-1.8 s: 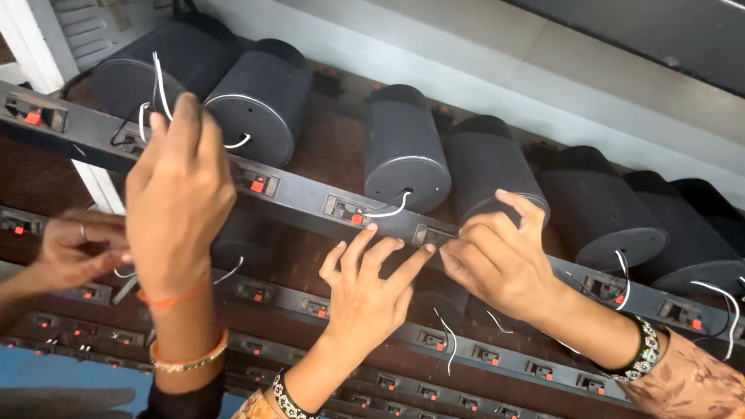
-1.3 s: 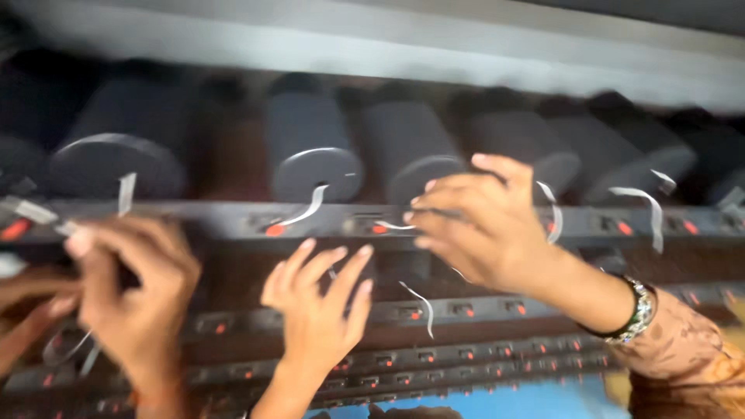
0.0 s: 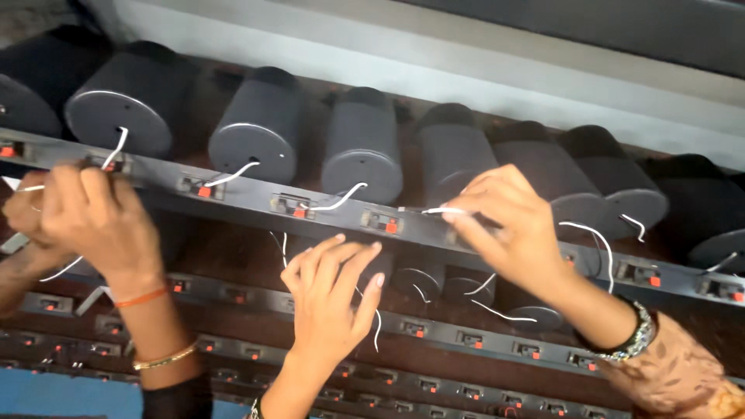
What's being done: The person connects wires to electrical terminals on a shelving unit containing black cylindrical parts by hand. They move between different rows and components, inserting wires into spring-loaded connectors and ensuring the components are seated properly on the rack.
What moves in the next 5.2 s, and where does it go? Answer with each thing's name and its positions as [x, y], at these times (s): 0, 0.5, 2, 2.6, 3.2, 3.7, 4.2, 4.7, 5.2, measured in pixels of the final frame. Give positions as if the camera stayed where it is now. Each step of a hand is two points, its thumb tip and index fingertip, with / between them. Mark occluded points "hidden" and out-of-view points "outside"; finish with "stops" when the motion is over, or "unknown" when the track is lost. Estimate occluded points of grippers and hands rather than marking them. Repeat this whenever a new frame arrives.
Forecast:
white and black lead wires: [442, 211] [433, 261] [457, 239] [486, 233] [431, 240] [445, 243] [443, 244] [484, 249] [484, 249]
white and black lead wires: [603, 242] [603, 242] [603, 242] [603, 242] [603, 242] [603, 242] [603, 242] [603, 242] [516, 213]
left hand: [380, 280]/[375, 250] [397, 281]/[396, 245] [401, 279]/[406, 256] [400, 274]/[402, 252] [398, 272]/[406, 253] [393, 278]/[413, 254] [397, 282]/[416, 258] [402, 352]/[412, 338] [427, 349]/[432, 339]
right hand: [450, 221]/[451, 212] [427, 259]/[438, 258] [470, 239]/[465, 208] [483, 287]/[478, 271] [443, 247]/[448, 242] [439, 259]/[439, 254] [434, 258]/[434, 253] [584, 262]/[588, 259] [550, 262]/[524, 241]

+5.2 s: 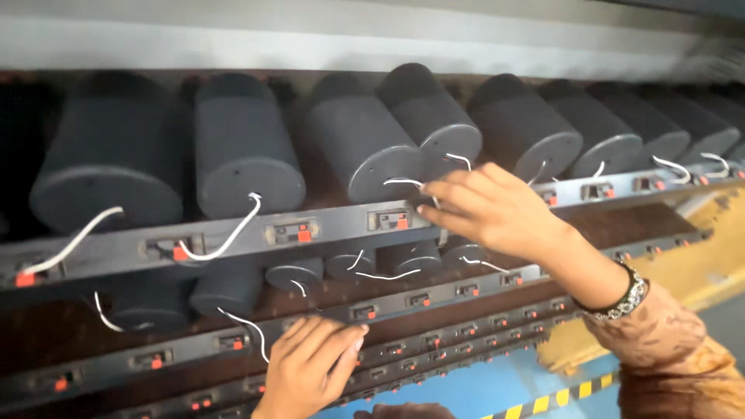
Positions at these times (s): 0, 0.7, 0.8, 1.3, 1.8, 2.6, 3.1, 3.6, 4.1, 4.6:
white and black lead wires: [410, 183] [451, 218] [443, 218] [432, 237] [428, 234] [438, 255] [436, 255] [428, 254] [476, 205] [409, 233]
left hand: [355, 342]/[356, 331] [383, 303]/[381, 288] [387, 298]/[384, 284] [387, 287]/[382, 266] [384, 274]/[382, 240] [373, 268]/[384, 236] [368, 271]/[383, 236] [368, 269]/[383, 233] [376, 270]/[371, 239] [375, 267]/[378, 235]
right hand: [458, 222]/[429, 207] [450, 215]/[447, 213] [444, 217]/[444, 212] [434, 234]/[439, 221] [427, 233]/[431, 227] [410, 226]/[407, 217] [417, 228]/[419, 222] [409, 228]/[409, 217] [495, 211]/[489, 205] [424, 241]/[422, 233]

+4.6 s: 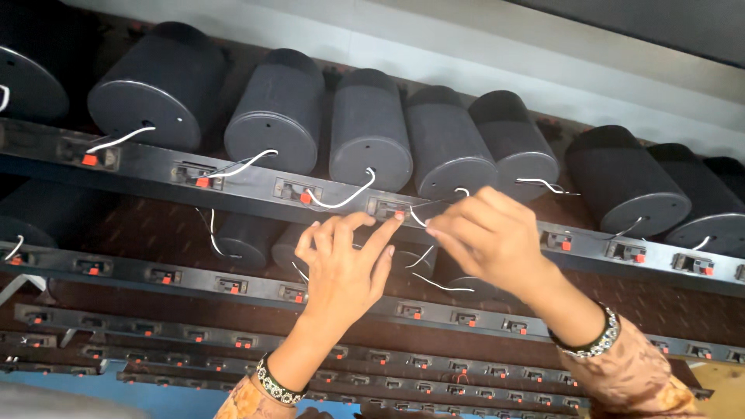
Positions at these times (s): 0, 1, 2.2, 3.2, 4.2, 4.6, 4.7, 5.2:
white and black lead wires: [424, 222] [424, 219] [430, 214] [432, 221] [433, 223] [387, 190] stops
left hand: [388, 249]/[397, 219] [386, 252]/[402, 221] [386, 255]/[405, 224] [386, 260]/[409, 227] [389, 260]/[412, 227] [397, 272]/[409, 241] [401, 283]/[409, 256] [407, 302]/[410, 289]
right hand: [436, 233]/[435, 224] [428, 226]/[428, 218] [434, 215]/[438, 212] [436, 222]/[440, 218] [433, 223]/[438, 223] [448, 244]/[454, 232] [460, 258]/[465, 247] [539, 218]/[541, 209]

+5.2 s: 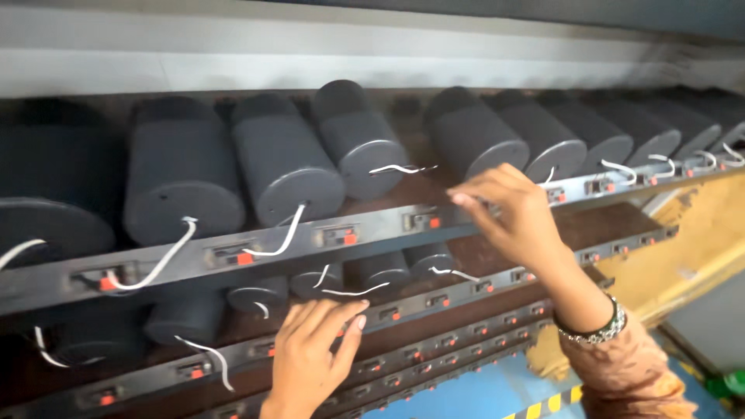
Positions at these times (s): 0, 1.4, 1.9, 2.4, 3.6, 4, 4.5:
white and black lead wires: [399, 169] [384, 207] [384, 216] [385, 210] [383, 221] [384, 223] [412, 219]
black cylindrical light housing: [360, 137] [395, 140] [407, 132] [404, 135] stops
left hand: [361, 320]/[361, 306] [378, 236]/[377, 216] [369, 226]/[373, 222] [362, 252]/[359, 230] [358, 270]/[372, 238] [361, 268]/[377, 235] [363, 267]/[355, 240]
right hand: [457, 201]/[457, 192] [400, 217]/[396, 200] [397, 213]/[391, 204] [389, 214]/[397, 207] [392, 229]/[396, 220] [388, 229]/[391, 222] [466, 211]/[459, 206]

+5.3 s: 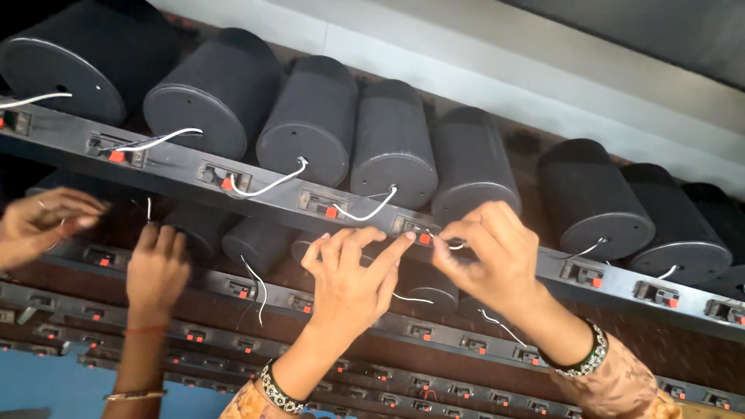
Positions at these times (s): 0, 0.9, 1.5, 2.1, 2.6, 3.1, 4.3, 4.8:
white and black lead wires: [452, 244] [431, 233] [444, 244] [441, 233] [369, 241] stops
white and black lead wires: [588, 250] [588, 250] [588, 250] [588, 250] [588, 250] [588, 250] [548, 200] [479, 227]
black cylindrical light housing: [595, 199] [595, 199] [595, 199] [595, 199] [595, 199] [595, 199] [563, 168] [497, 178]
left hand: [392, 261]/[407, 235] [392, 265]/[414, 240] [397, 266]/[419, 243] [399, 269]/[424, 246] [411, 301]/[425, 274] [372, 361]/[380, 344] [351, 386]/[356, 357] [414, 291]/[420, 261]
right hand: [439, 233]/[450, 231] [428, 231]/[438, 224] [440, 238]/[447, 233] [440, 243]/[448, 242] [512, 254]/[525, 238] [627, 276]/[618, 272] [558, 221]/[551, 205] [493, 240]/[489, 233]

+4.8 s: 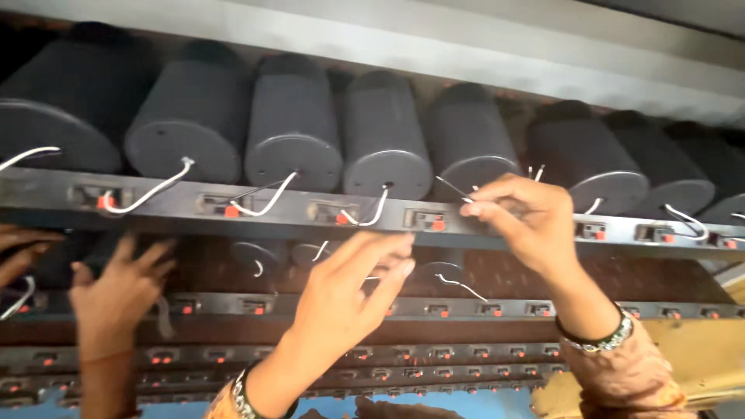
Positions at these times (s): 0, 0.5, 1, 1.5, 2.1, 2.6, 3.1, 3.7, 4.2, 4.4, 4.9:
white and black lead wires: [462, 197] [461, 201] [450, 198] [471, 209] [455, 237] [457, 244] [458, 245] [470, 240] [466, 235] stops
black cylindrical light housing: [474, 145] [465, 144] [470, 145] [498, 150] [457, 155] [469, 154] stops
left hand: [408, 269]/[409, 239] [453, 208]/[447, 197] [440, 197]/[435, 192] [412, 259]/[410, 240] [422, 275]/[425, 232] [413, 275]/[427, 236] [413, 276]/[430, 237] [416, 280]/[418, 233] [417, 276]/[426, 235] stops
right hand: [480, 208]/[475, 202] [467, 205]/[469, 196] [465, 203]/[462, 196] [494, 217]/[496, 213] [450, 234]/[465, 230] [454, 240]/[468, 238] [453, 238]/[468, 240] [497, 235]/[501, 227] [451, 232]/[476, 236] [448, 235]/[467, 238] [449, 238]/[466, 242]

